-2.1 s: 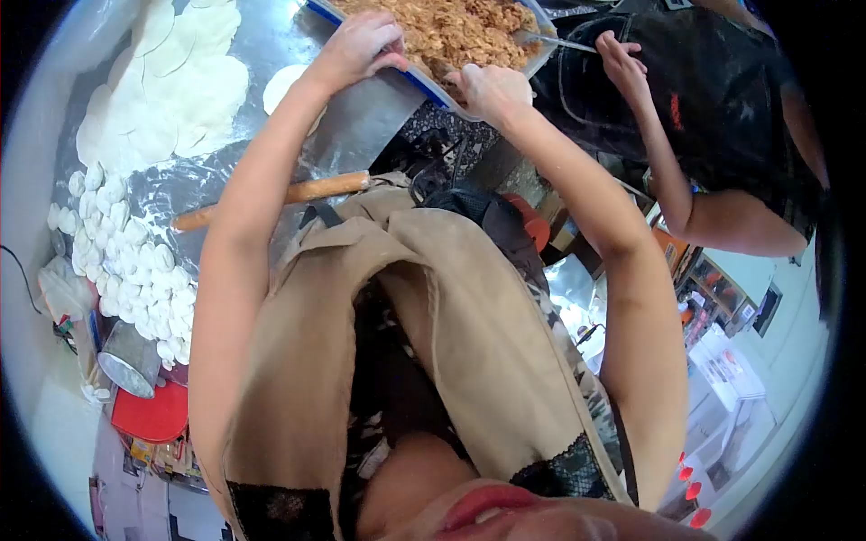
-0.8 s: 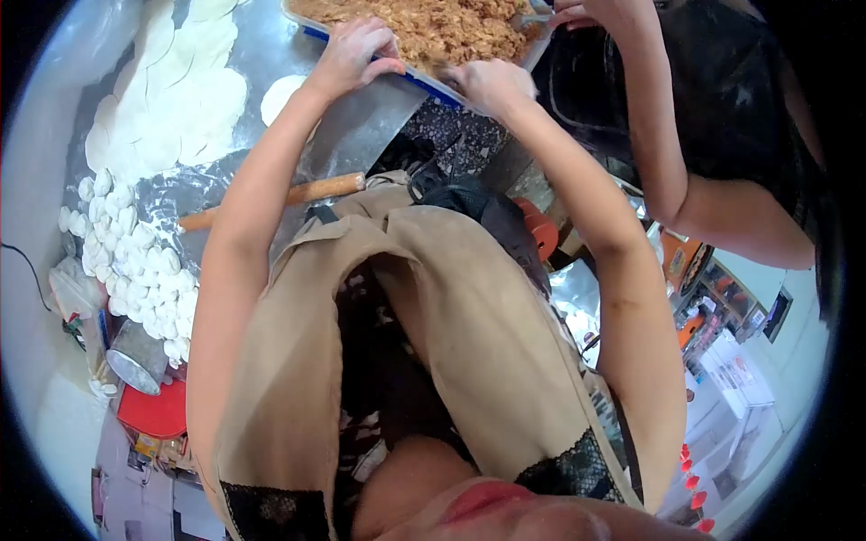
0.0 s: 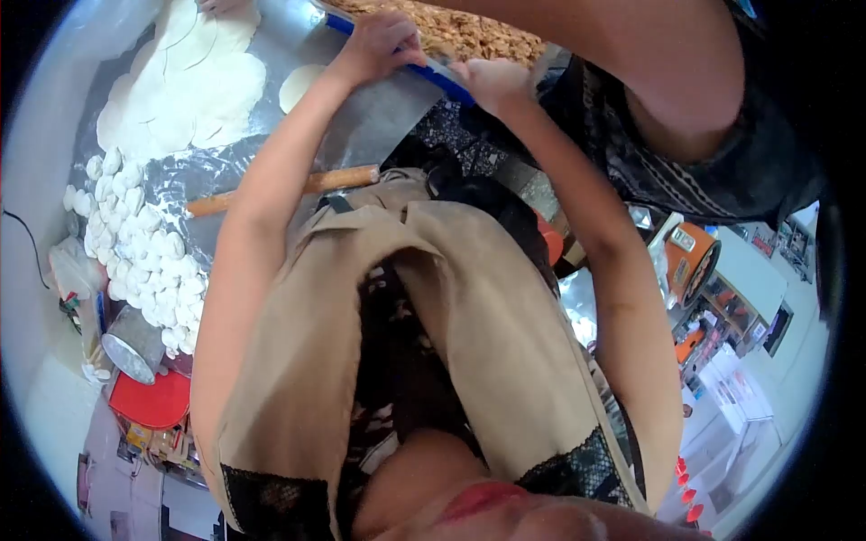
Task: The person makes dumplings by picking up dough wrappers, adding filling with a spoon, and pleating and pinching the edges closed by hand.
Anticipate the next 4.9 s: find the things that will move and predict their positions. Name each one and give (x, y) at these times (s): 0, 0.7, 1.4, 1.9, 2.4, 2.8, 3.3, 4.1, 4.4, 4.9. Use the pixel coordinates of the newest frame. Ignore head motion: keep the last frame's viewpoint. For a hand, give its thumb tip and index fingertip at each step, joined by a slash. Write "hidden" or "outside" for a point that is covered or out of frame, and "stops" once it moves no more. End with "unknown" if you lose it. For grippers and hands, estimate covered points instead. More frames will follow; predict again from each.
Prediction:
metal spoon: (453, 68) (459, 51) (455, 22) (464, 44) (452, 30) (441, 32) (437, 42) (452, 62) (435, 37) (451, 59)
right hand: (451, 66)/(465, 70) (463, 46)/(467, 36) (455, 21)/(472, 34) (462, 36)/(479, 48) (459, 36)/(473, 48) (448, 49)/(456, 53) (446, 51)/(452, 55) (453, 56)/(472, 63) (435, 37)/(452, 43) (451, 59)/(469, 64)

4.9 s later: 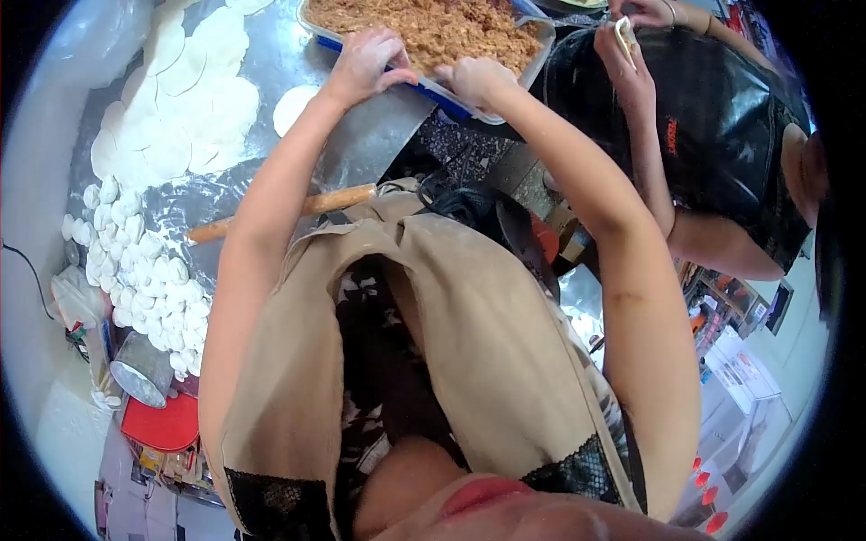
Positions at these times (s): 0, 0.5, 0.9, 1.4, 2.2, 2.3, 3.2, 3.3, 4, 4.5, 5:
metal spoon: (440, 73) (457, 68) (446, 51) (439, 30) (442, 17) (458, 29) (435, 23) (419, 27) (413, 50) (444, 52) (456, 55)
right hand: (441, 74)/(457, 77) (455, 59)/(475, 61) (465, 68)/(453, 65) (442, 34)/(453, 37) (443, 14)/(456, 20) (456, 25)/(476, 31) (437, 14)/(466, 29) (425, 13)/(448, 24) (430, 58)/(441, 59) (443, 58)/(468, 57) (456, 62)/(480, 57)

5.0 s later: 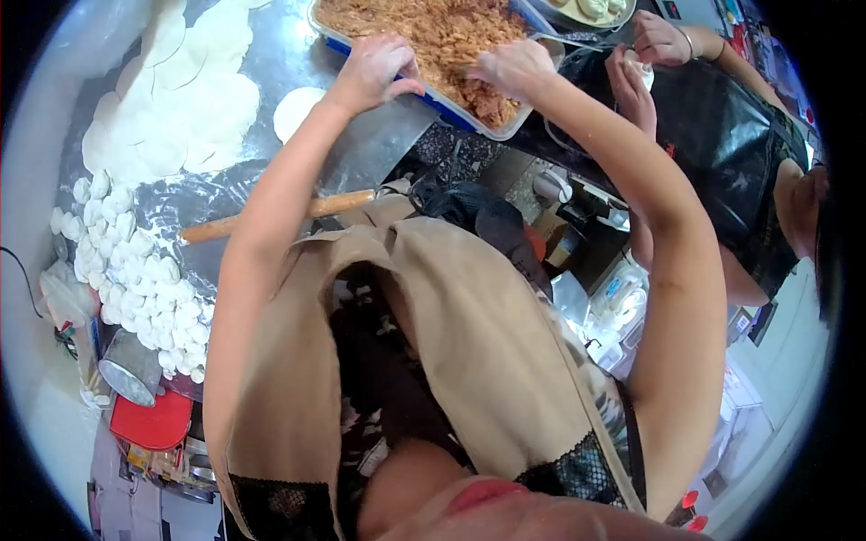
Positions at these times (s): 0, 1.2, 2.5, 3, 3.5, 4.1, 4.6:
metal spoon: (465, 69) (445, 84) (496, 78) (487, 87) (503, 96) (493, 112) (493, 107)
left hand: (422, 91)/(407, 71) (422, 88)/(406, 67) (421, 91)/(406, 72) (415, 88)/(400, 67) (396, 76)/(389, 62) (440, 104)/(443, 96) (443, 105)/(443, 96)
right hand: (466, 76)/(489, 72) (447, 93)/(472, 86) (499, 83)/(524, 72) (491, 87)/(505, 81) (498, 104)/(514, 93) (490, 117)/(509, 112) (496, 112)/(515, 113)

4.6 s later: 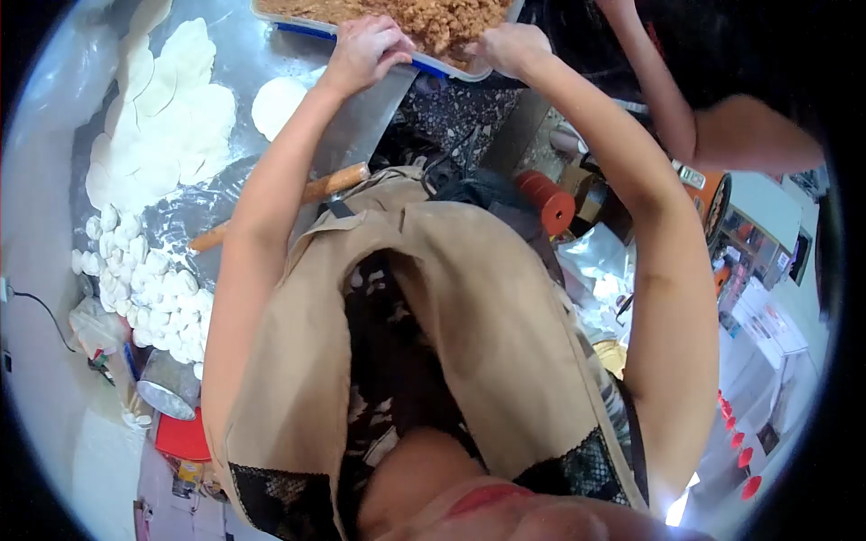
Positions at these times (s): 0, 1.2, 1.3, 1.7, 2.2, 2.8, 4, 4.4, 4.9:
metal spoon: (467, 50) (454, 41) (461, 37) (461, 62) (458, 31) (446, 56) (444, 53) (482, 37) (475, 73)
round dough wrapper: (281, 108) (288, 113) (281, 113) (317, 103) (362, 112) (362, 102) (411, 36) (347, 64) (367, 96)
left hand: (408, 57)/(406, 48) (286, 110)/(270, 107) (291, 115)/(279, 100) (282, 119)/(309, 50) (357, 98)/(375, 79) (359, 89)/(367, 72) (356, 13)/outside (300, 42)/(343, 24) (322, 70)/(364, 57)
right hand: (470, 53)/(492, 52) (472, 62)/(474, 64) (471, 56)/(472, 59) (481, 77)/(477, 72) (453, 40)/(452, 28) (453, 67)/(451, 59) (450, 82)/(450, 65) (487, 60)/(492, 46) (481, 82)/(481, 76)

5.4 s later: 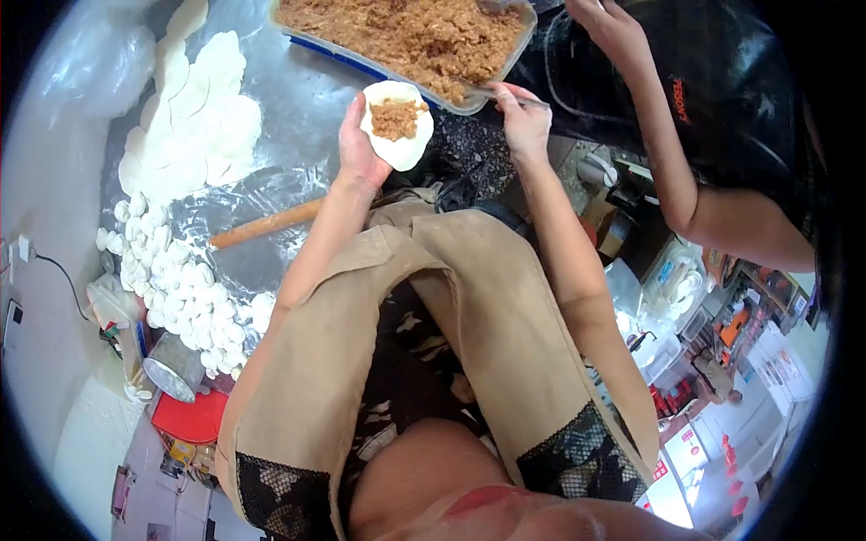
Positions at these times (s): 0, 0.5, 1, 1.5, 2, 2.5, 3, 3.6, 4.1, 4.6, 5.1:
metal spoon: (498, 96) (443, 102) (453, 84) (437, 92) (425, 106) (447, 126) hidden hidden hidden hidden hidden
round dough wrapper: (396, 123) (416, 89) (414, 77) (405, 76) (392, 88) (367, 106) (365, 124) (355, 145) (344, 149) stops
left hand: (357, 96)/(396, 86) (359, 60)/(416, 42) (351, 55)/(407, 31) (341, 56)/(395, 28) (336, 71)/(388, 49) (345, 88)/(363, 55) (364, 117)/(361, 76) (350, 127)/(358, 92) (353, 129)/(348, 105) (360, 132)/(368, 102) (348, 138)/(349, 102)
right hand: (497, 88)/(491, 87) (446, 142)/(445, 125) (447, 138)/(454, 115) (440, 148)/(443, 125) (445, 156)/(440, 141) (455, 98)/(445, 73) (413, 94)/(416, 91) (397, 121)/(403, 107) (386, 134)/(390, 126) (385, 131)/(395, 122) (381, 140)/(390, 134)

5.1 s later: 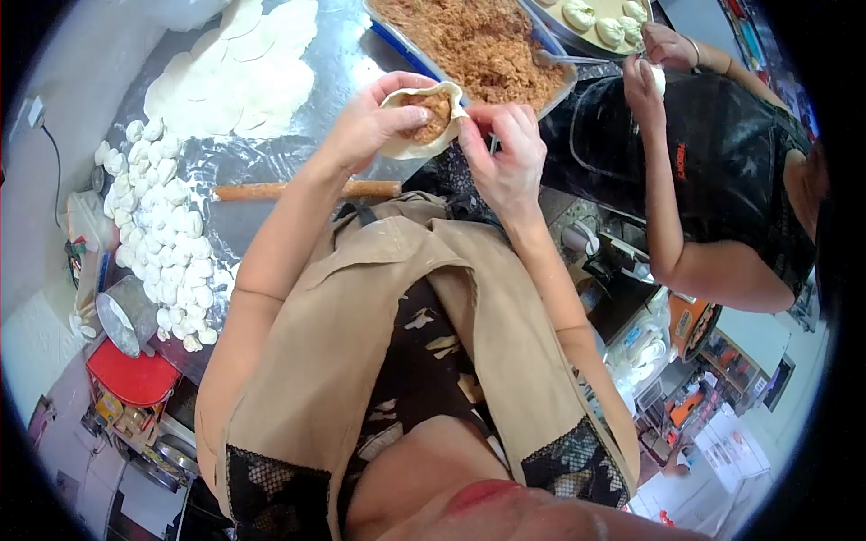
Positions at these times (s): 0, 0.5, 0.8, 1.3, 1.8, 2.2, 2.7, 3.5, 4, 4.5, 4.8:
round dough wrapper: (421, 119) (419, 121) (415, 126) (408, 110) (411, 115) (417, 120) (386, 142) (382, 161) (389, 154) (395, 151) (397, 151)
left hand: (429, 113)/(435, 87) (426, 107)/(431, 92) (425, 117)/(431, 102) (423, 110)/(424, 80) (423, 102)/(437, 94) (410, 105)/(424, 89) (392, 124)/(397, 116) (377, 147)/(389, 121) (384, 137)/(403, 119) (353, 117)/(412, 110) (369, 107)/(416, 119)
right hand: (461, 121)/(470, 120) (449, 126)/(460, 114) (446, 131)/(454, 121) (445, 130)/(453, 119) (447, 128)/(453, 122) (444, 122)/(452, 118) (414, 140)/(421, 129) (405, 158)/(413, 149) (414, 156)/(415, 151) (421, 157)/(427, 151) (422, 164)/(428, 151)

